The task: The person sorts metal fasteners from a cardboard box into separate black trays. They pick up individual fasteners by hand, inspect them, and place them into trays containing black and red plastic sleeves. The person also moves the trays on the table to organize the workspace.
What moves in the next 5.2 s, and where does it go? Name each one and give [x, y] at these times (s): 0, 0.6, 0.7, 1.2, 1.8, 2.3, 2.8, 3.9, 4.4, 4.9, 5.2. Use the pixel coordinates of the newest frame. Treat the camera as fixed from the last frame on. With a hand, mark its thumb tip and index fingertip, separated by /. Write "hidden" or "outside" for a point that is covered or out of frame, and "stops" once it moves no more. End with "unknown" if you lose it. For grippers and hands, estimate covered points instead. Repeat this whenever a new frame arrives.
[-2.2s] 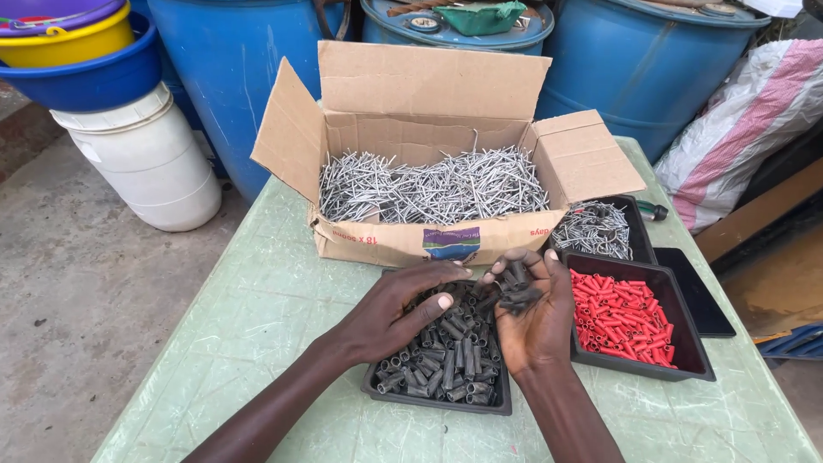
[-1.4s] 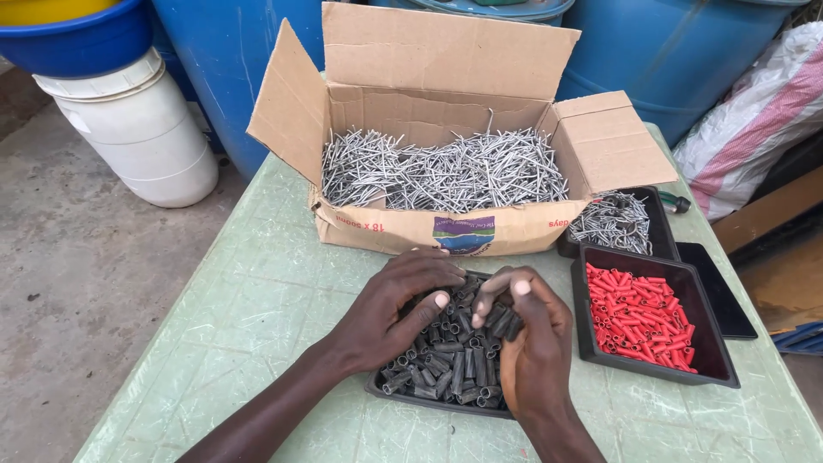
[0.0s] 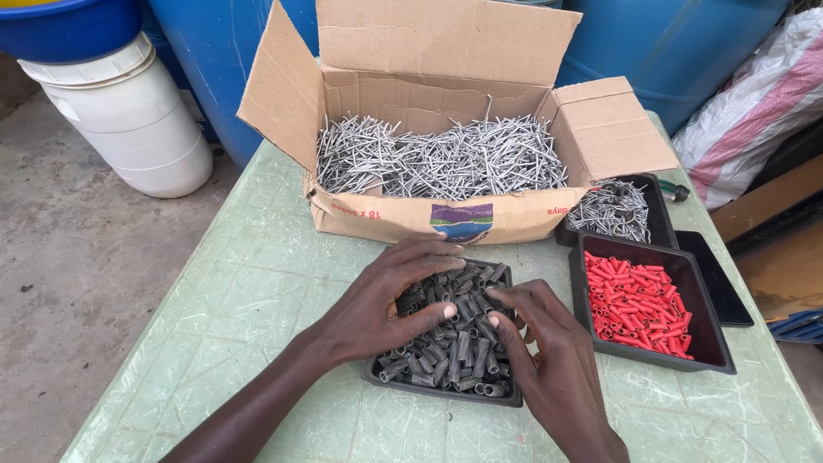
left hand: [455, 308]/[466, 264] [456, 300]/[467, 264] [459, 298]/[469, 265] [430, 261]/[439, 234] [434, 256]/[439, 229] [435, 255]/[440, 233] [433, 251]/[438, 229] stops
right hand: [496, 319]/[483, 293] [493, 354]/[492, 322] [507, 345]/[512, 300] [406, 174]/[385, 118] [385, 191]/[361, 155] [429, 135]/[421, 142] [418, 130]/[408, 133] [420, 141]/[421, 138] [389, 162]/[384, 164] [392, 159]/[393, 157] [406, 90]/[403, 117]

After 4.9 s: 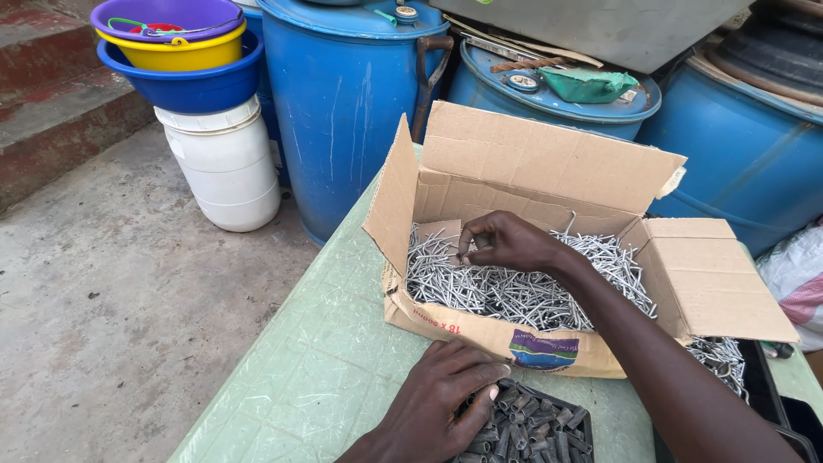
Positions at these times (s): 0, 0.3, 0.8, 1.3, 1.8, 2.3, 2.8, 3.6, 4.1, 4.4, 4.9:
handful of black plastic sleeves: [482, 240] [498, 235] hidden hidden hidden [521, 216] hidden hidden hidden hidden [535, 237]
left hand: [495, 388]/[511, 371] [496, 387]/[510, 373] [496, 388]/[510, 371] [499, 389]/[512, 370] [500, 390]/[513, 370] [500, 389]/[512, 368] [497, 389]/[512, 367] [502, 389]/[514, 369] [501, 387]/[514, 370] [497, 389]/[514, 372] [493, 246]/[499, 219]
right hand: [462, 265]/[463, 263] [489, 206]/[481, 229] [431, 293]/[404, 265] [497, 215]/[490, 225] [483, 232]/[480, 229] [515, 190]/[512, 213] [413, 270]/[420, 269] [533, 220]/[525, 205] [476, 260]/[491, 250] [474, 255]/[491, 250] [513, 227]/[513, 228]

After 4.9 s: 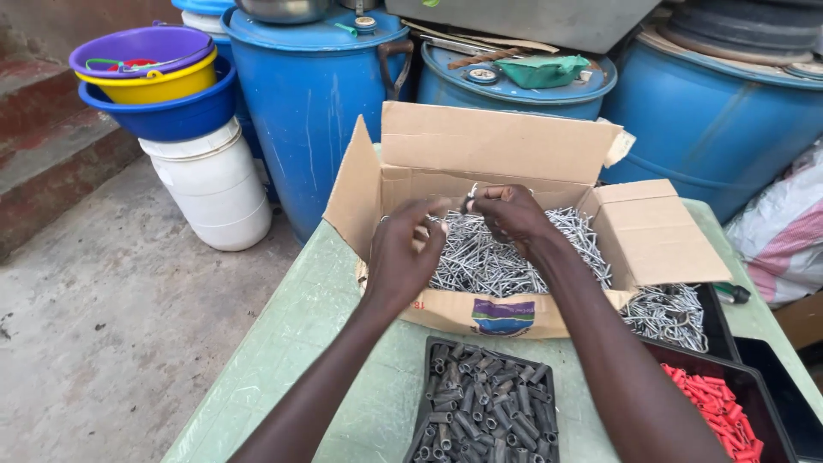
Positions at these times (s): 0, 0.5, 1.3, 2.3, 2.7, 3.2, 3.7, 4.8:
handful of black plastic sleeves: [489, 216] [502, 231] [496, 238] [512, 227] [505, 231] [534, 219] [516, 223] [503, 212]
bent silver nail: [471, 195] [481, 204] [484, 214] [483, 214] [489, 211] hidden hidden hidden
left hand: [445, 227]/[449, 202] [474, 218]/[482, 219] [482, 218]/[492, 228] [475, 232]/[480, 236] [494, 219]/[496, 201] [453, 231]/[463, 219] [449, 233]/[462, 231] [420, 189]/[430, 179]
right hand: [468, 209]/[468, 210] [486, 201]/[489, 203] [485, 202]/[479, 210] [511, 187]/[503, 184] [498, 192]/[490, 191] [552, 186]/[531, 197] [537, 191]/[517, 188] [494, 203]/[487, 191]

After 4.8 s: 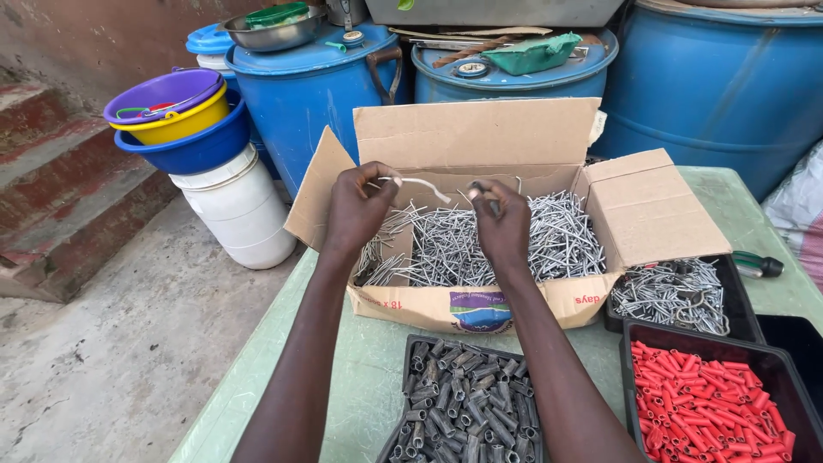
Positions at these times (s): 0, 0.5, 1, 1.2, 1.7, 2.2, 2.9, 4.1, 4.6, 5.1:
black tray of black sleeves: [465, 410] [465, 410] [465, 410] [465, 410] [465, 410] [465, 410] [465, 410] [465, 410] [465, 410] [466, 432]
handful of black plastic sleeves: [486, 202] [497, 216] [473, 220] [463, 215] [486, 220] [475, 229] [476, 223] [472, 224] [499, 246] [458, 405]
left hand: [396, 188]/[405, 177] [375, 250]/[379, 245] [403, 227]/[411, 225] [424, 206]/[432, 186] [412, 221]/[419, 216] [406, 239]/[416, 235] [429, 218]/[423, 208] [456, 196]/[459, 187] [422, 278]/[435, 252] [395, 439]/[403, 377]
right hand: [475, 193]/[467, 182] [506, 176]/[490, 198] [455, 201]/[448, 198] [436, 213]/[434, 200] [491, 180]/[468, 192] [467, 200]/[449, 201] [470, 192]/[454, 198] [474, 179]/[453, 195] [500, 200]/[477, 223] [445, 347]/[439, 406]

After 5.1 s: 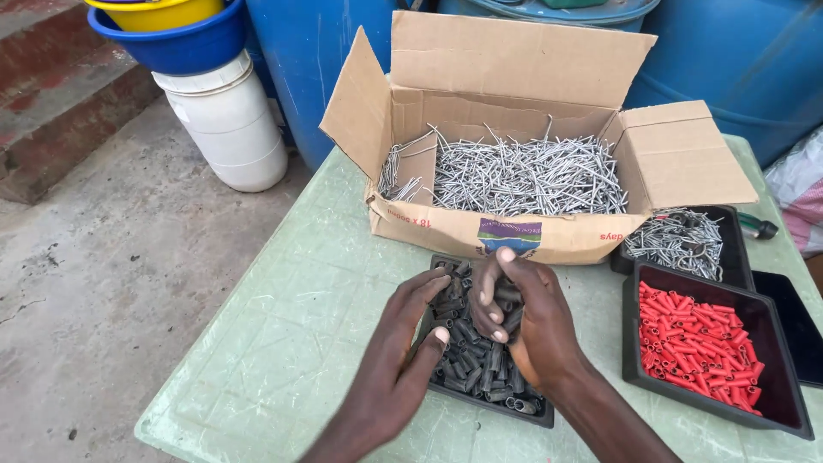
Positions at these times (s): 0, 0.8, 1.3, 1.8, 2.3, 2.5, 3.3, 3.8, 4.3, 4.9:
handful of black plastic sleeves: [505, 304] [468, 333] [468, 335] hidden hidden hidden hidden hidden hidden hidden
left hand: [439, 331]/[448, 279] [442, 343]/[456, 301] [445, 347]/[450, 302] [464, 335]/[455, 300] [484, 337]/[464, 293] [488, 320]/[476, 267] [529, 159]/[543, 144] [495, 131]/[510, 124] [502, 144]/[519, 134] [532, 153]/[542, 133]
right hand: [498, 251]/[486, 304] [462, 295]/[443, 325] [460, 302]/[444, 331] [501, 341]/[496, 311] [498, 351]/[498, 318] [552, 291]/[552, 261] [619, 162]/[604, 172] [620, 165]/[607, 166] [623, 164]/[606, 169] [619, 127]/[606, 120]

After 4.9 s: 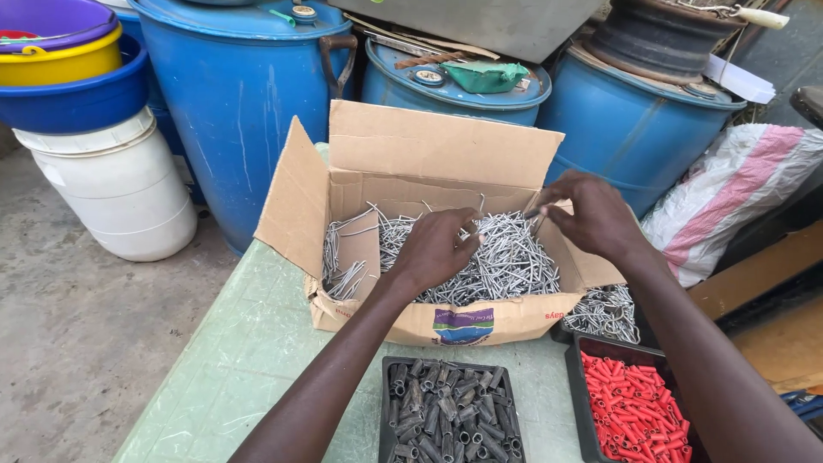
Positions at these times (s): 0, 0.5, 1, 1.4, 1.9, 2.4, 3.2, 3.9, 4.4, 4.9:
few black plastic sleeves: hidden [467, 233] [441, 214] [442, 209] [444, 209] [441, 203] [444, 202] [446, 232] stops
left hand: [475, 239]/[481, 218] [464, 240]/[468, 242] [439, 220]/[443, 229] [441, 215]/[446, 221] [442, 219]/[451, 221] [442, 214]/[450, 213] [445, 209]/[455, 203] [454, 208]/[467, 222] stops
right hand: [546, 213]/[534, 206] [541, 262]/[531, 257] [526, 266]/[528, 259] [526, 260]/[518, 263] [526, 268]/[514, 257] [517, 273]/[516, 263] [518, 267]/[518, 265] [517, 237]/[510, 224] [537, 264]/[534, 243] [545, 263]/[538, 268]

